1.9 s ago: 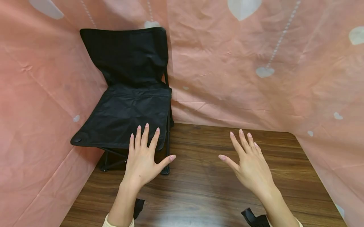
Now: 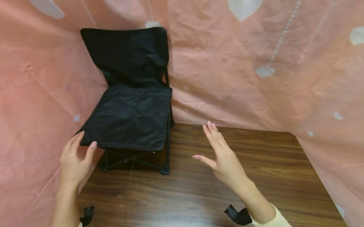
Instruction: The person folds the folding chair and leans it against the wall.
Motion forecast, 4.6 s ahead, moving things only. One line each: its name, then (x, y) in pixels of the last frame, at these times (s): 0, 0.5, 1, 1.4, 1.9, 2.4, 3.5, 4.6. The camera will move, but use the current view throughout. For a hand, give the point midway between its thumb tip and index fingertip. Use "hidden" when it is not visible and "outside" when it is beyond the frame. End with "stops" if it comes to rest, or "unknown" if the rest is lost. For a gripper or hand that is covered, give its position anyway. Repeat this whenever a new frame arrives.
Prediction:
left hand: (93, 137) (85, 138) (82, 139) (85, 141) (84, 139) (84, 139) (84, 141) (92, 144)
right hand: (203, 143) (183, 148) (172, 152) (168, 152) (160, 151) (157, 151) (157, 151) (166, 152)

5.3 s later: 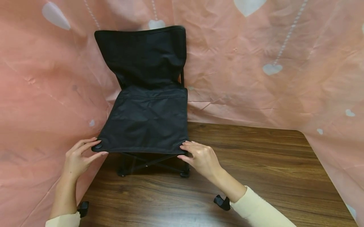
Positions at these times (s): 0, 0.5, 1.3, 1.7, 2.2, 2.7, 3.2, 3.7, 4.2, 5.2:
black folding chair: (149, 100) (154, 101) (161, 102) (169, 101) (181, 102) (191, 102) (198, 103) (206, 103) (212, 102) (214, 103)
left hand: (107, 148) (113, 151) (124, 155) (131, 156) (141, 156) (149, 157) (157, 158) (162, 158) (167, 157) (172, 159)
right hand: (182, 152) (192, 154) (206, 154) (214, 155) (227, 159) (238, 163) (249, 166) (258, 169) (264, 169) (259, 171)

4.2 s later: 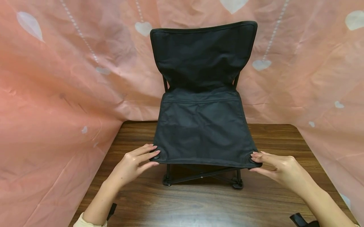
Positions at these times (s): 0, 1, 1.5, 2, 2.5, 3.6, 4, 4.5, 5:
left hand: (160, 159) (166, 161) (167, 163) (168, 167) (169, 166) (165, 167) (165, 167) stops
right hand: (257, 166) (252, 168) (255, 171) (259, 176) (259, 174) (259, 175) (260, 174) (257, 173) (257, 172)

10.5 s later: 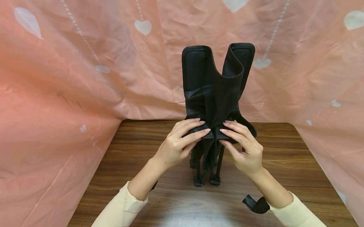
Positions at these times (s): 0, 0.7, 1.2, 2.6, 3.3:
left hand: (208, 135) (208, 136) (177, 131) (195, 164) (200, 167)
right hand: (225, 136) (227, 139) (272, 133) (219, 169) (217, 168)

